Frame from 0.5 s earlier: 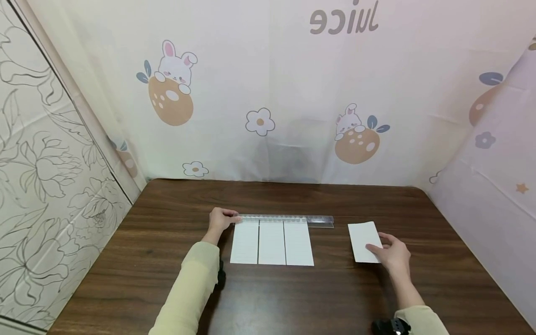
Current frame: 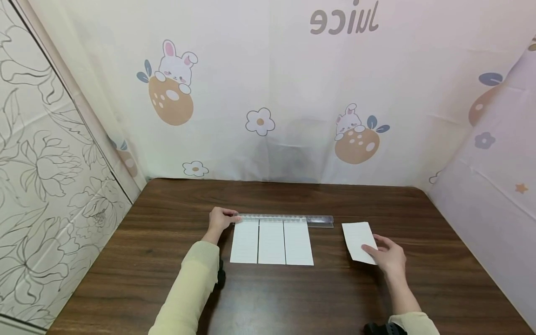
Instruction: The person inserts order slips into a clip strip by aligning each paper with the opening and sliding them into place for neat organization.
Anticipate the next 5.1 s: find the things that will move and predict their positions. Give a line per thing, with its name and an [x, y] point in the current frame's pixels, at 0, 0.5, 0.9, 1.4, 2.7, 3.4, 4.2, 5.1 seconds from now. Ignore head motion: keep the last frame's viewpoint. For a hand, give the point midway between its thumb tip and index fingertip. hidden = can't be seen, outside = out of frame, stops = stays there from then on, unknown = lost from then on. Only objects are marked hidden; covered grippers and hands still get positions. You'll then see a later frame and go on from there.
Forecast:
white paper order slip: [359, 242] [353, 243] [347, 242] [341, 241] [330, 238] [327, 238] [325, 238] [323, 240]
right hand: [378, 243] [371, 244] [365, 244] [359, 243] [348, 241] [345, 239] [343, 239] [340, 240]

